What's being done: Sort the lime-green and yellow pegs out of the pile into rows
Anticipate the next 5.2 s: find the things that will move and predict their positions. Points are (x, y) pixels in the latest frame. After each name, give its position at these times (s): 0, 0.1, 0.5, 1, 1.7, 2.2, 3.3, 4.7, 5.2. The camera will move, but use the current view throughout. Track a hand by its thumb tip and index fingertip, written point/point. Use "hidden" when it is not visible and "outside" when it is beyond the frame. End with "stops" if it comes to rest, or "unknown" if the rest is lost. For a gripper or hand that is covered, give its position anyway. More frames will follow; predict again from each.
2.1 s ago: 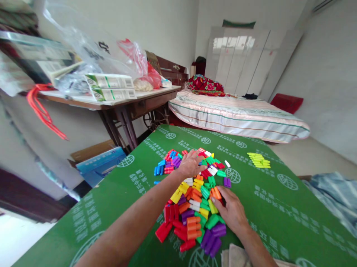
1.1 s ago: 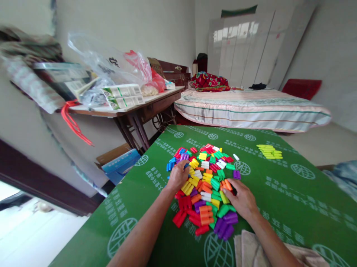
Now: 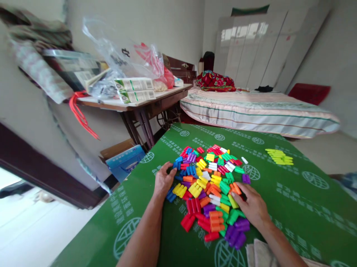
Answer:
orange peg block: (235, 189) (235, 189) (235, 189) (240, 187) (242, 182) (221, 173) (190, 173) (187, 172) (187, 172)
lime-green peg block: (233, 201) (233, 201) (233, 201) (233, 201) (239, 195) (218, 186) (226, 178) (254, 185) (254, 182)
left hand: (176, 169)/(174, 165) (176, 169)/(175, 165) (173, 165)/(173, 162) (172, 164)/(173, 163) (174, 164)/(174, 164) (177, 164)/(177, 164) (192, 170)/(190, 174) (162, 160)/(164, 158) (165, 160)/(165, 159)
right hand: (234, 193)/(234, 185) (233, 193)/(233, 185) (234, 193)/(233, 186) (239, 191)/(240, 183) (241, 185)/(243, 177) (220, 176)/(220, 169) (229, 172)/(228, 166) (260, 192)/(257, 191) (260, 188)/(260, 192)

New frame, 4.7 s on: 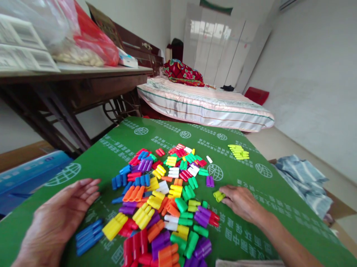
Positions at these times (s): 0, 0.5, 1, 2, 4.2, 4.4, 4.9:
lime-green peg block: (219, 196) (218, 193) (227, 179) (236, 168) (243, 157) stops
left hand: (85, 185)/(89, 181) (92, 185)/(91, 182) (94, 184)/(92, 182) (92, 185)/(92, 182) stops
right hand: (225, 200)/(221, 200) (225, 196)/(224, 200) (232, 184)/(231, 187) (241, 169)/(235, 165) (234, 172)/(234, 175) (224, 183)/(226, 188) (216, 198)/(218, 203)

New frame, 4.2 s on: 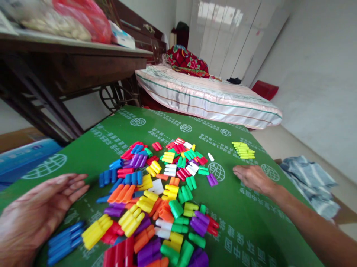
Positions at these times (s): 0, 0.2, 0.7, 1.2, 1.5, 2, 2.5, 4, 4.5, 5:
lime-green peg block: (190, 209) (190, 209) (190, 209) (191, 209) (192, 208) (203, 198) (208, 199) (243, 146) (244, 147) (243, 151)
right hand: (238, 173)/(236, 176) (226, 185)/(227, 190) (216, 204)/(218, 209) (191, 217)/(198, 217) (191, 214)/(199, 217) (208, 197)/(207, 201) (215, 204)/(210, 202) (245, 150)/(242, 146) (246, 151)/(242, 145) (227, 169)/(223, 164)

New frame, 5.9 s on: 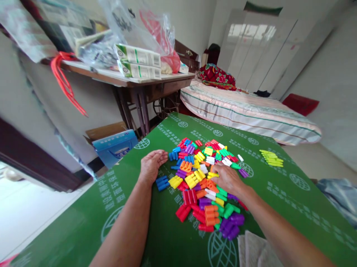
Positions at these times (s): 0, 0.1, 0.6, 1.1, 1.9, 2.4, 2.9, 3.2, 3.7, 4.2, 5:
yellow peg block: (213, 176) (212, 178) (204, 170) (198, 176) (205, 158) (238, 168) (271, 177) (270, 176) (272, 173) (274, 170) (281, 172)
right hand: (214, 179)/(214, 177) (214, 180)/(214, 178) (203, 173)/(204, 172) (199, 176)/(203, 181) (210, 158)/(206, 160) (275, 175)/(268, 172) (282, 178)/(275, 171) (276, 182)/(267, 172) (271, 175)/(271, 172) (271, 170)/(274, 169) (287, 177)/(279, 171)

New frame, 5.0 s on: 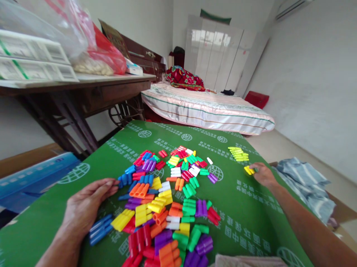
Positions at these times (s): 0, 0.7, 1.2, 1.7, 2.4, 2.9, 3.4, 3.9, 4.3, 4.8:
yellow peg block: (166, 197) (166, 197) (166, 197) (166, 197) (166, 197) (166, 197) (170, 201) (214, 186) (229, 195) (229, 197)
right hand: (255, 174)/(249, 169) (260, 174)/(249, 166) (258, 174)/(248, 166) (234, 172)/(227, 165) (185, 180)/(185, 171) (159, 194)/(160, 192) (176, 201)/(171, 202) (216, 191)/(216, 190) (229, 200)/(230, 200) (230, 204)/(224, 199)

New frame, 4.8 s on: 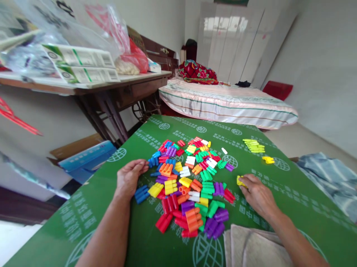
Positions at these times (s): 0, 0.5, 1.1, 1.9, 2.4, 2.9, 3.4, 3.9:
yellow peg block: (186, 182) (186, 182) (184, 183) (265, 177) (266, 175) (273, 165) stops
right hand: (242, 186)/(236, 182) (209, 185)/(208, 186) (185, 183)/(178, 182) (275, 175)/(274, 173) (273, 180)/(261, 172) (274, 168)/(276, 163) (273, 168)/(275, 160) (272, 173)/(271, 168)

